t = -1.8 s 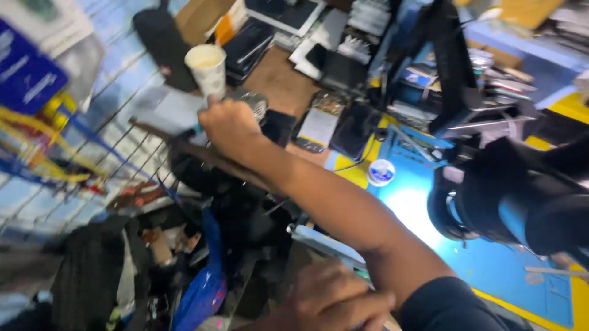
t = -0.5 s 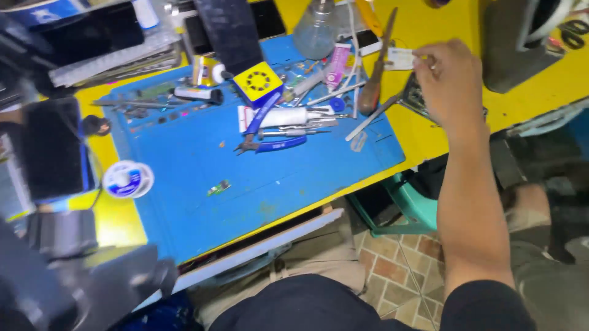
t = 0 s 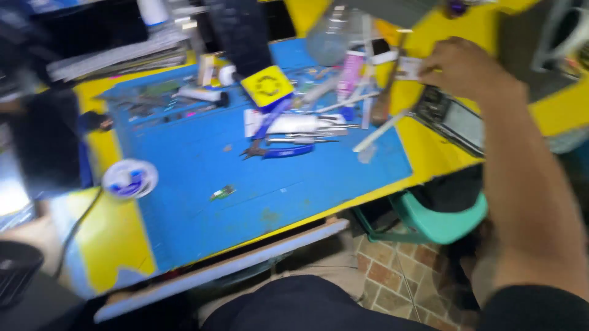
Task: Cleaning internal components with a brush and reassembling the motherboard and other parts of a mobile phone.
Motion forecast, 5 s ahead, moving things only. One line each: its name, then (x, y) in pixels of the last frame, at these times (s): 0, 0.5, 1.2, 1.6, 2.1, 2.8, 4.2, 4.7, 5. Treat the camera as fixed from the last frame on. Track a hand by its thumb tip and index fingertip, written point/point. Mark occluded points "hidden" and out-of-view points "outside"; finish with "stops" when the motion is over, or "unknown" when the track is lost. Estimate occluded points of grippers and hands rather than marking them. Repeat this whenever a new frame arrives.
small green circuit board: (223, 193) (223, 193) (226, 214) (228, 226) (278, 270) (284, 275) (302, 271) (291, 265) (290, 265)
red and white toothbrush: hidden hidden (374, 44) (375, 32) (374, 37) (372, 40) (347, 260) (323, 248) (320, 249)

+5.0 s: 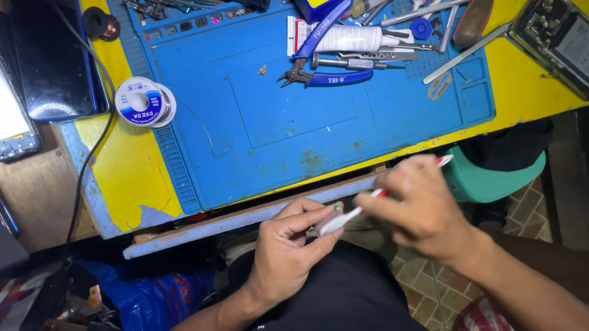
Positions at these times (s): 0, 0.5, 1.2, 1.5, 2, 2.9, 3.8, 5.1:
small green circuit board: (337, 211) (321, 208) (316, 214) (308, 223) (309, 212) (279, 230) (283, 212) (277, 234)
red and white toothbrush: (379, 195) (368, 191) (357, 194) (366, 174) (344, 189) (329, 177) (321, 178) (320, 176)
left hand: (340, 232)/(338, 204) (325, 230)/(319, 199) (320, 233)/(319, 206) (317, 234)/(316, 205) (310, 235)/(310, 210) (289, 233)/(288, 208) (289, 234)/(286, 210) (287, 233)/(284, 213)
right hand: (383, 193)/(368, 191) (375, 189)/(353, 186) (349, 197)/(343, 187) (340, 202)/(340, 191) (343, 199)/(329, 193) (323, 182)/(311, 181) (311, 188)/(301, 190) (311, 179)/(300, 182)

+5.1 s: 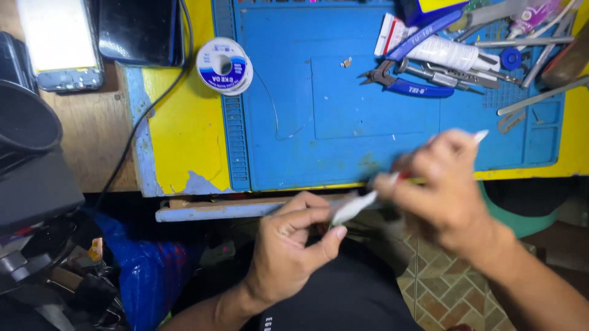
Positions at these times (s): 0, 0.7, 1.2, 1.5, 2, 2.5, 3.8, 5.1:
small green circuit board: (333, 224) (345, 211) (335, 216) (341, 207) (338, 212) (341, 202) (338, 196) (336, 206)
red and white toothbrush: (401, 177) (389, 190) (405, 165) (384, 189) (405, 161) (385, 184) (393, 167) (401, 158)
left hand: (343, 226)/(344, 205) (344, 229)/(346, 203) (342, 227)/(345, 204) (341, 225)/(344, 202) (341, 223)/(346, 198) (341, 222)/(342, 197) (342, 219)/(341, 194) (341, 216)/(342, 189)
right hand: (394, 179)/(373, 177) (379, 191)/(368, 186) (385, 186)/(370, 180) (379, 195)/(363, 184) (385, 188)/(371, 177) (383, 190)/(368, 177) (374, 184)/(363, 176) (392, 168)/(372, 165)

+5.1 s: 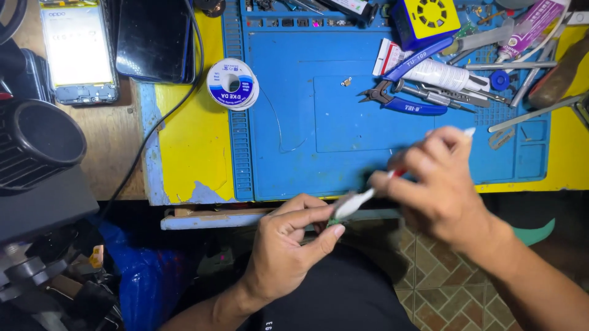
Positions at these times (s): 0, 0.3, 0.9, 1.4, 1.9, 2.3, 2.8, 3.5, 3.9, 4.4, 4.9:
small green circuit board: (335, 220) (339, 206) (328, 214) (328, 205) (311, 204) (301, 203) (300, 161) (325, 162) (325, 161) (334, 161) (348, 160)
red and white toothbrush: (396, 175) (381, 186) (415, 161) (381, 213) (376, 212) (440, 146) (466, 18) (472, 21) stops
left hand: (340, 229)/(341, 204) (339, 227)/(339, 206) (332, 220)/(332, 205) (316, 214)/(329, 196) (316, 220)/(325, 199) (298, 210)/(301, 191) (303, 168)/(295, 152) (322, 170)/(319, 152) (322, 170)/(319, 152) (332, 169)/(328, 152) (342, 162)/(341, 153)
right hand: (387, 184)/(369, 181) (381, 185)/(363, 186) (402, 170)/(384, 166) (385, 201)/(365, 197) (384, 209)/(369, 198) (439, 144)/(433, 133) (471, 27)/outside outside outside outside outside

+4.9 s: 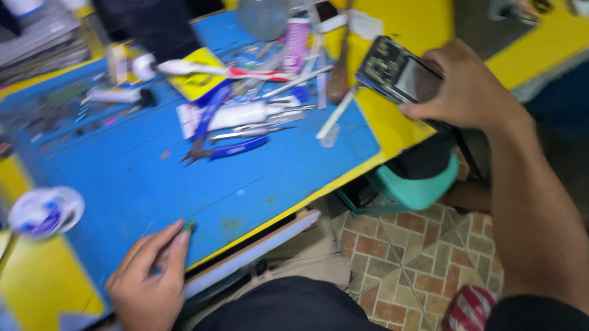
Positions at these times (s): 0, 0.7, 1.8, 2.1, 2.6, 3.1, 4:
small green circuit board: (189, 227) (136, 287) (217, 259) (254, 180) (245, 177) (249, 180) (253, 184)
opened phone with exposed battery and motherboard: (405, 80) (143, 215) (128, 214) (138, 217) (142, 219) stops
left hand: (182, 232)/(180, 224) (116, 302)/(105, 296) (185, 276)/(175, 270) (182, 267)/(170, 264) unknown
right hand: (405, 112)/(423, 61) (166, 249)/(164, 185) (222, 274)/(215, 264) (254, 192)/(254, 186) (244, 188)/(245, 182) (250, 194)/(248, 185) (217, 71)/(218, 62)

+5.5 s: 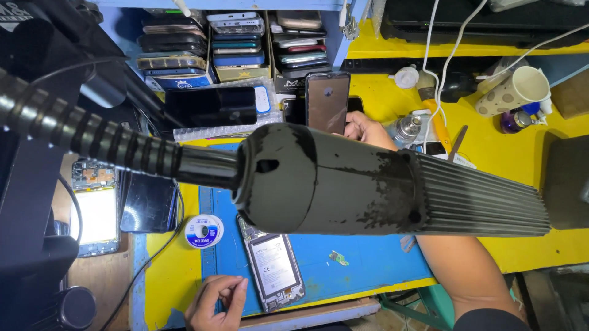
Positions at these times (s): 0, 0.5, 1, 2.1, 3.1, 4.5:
opened phone with exposed battery and motherboard: (271, 262) (271, 262) (271, 262) (266, 253) (265, 248) (248, 245)
left hand: (244, 281)/(243, 282) (246, 279)/(244, 281) (247, 279)/(246, 279) (276, 310)/(270, 304) (288, 250)/(249, 215) (267, 249)/(229, 203)
right hand: (335, 141)/(336, 122) (334, 146)/(336, 123) (353, 143)/(350, 128) unknown

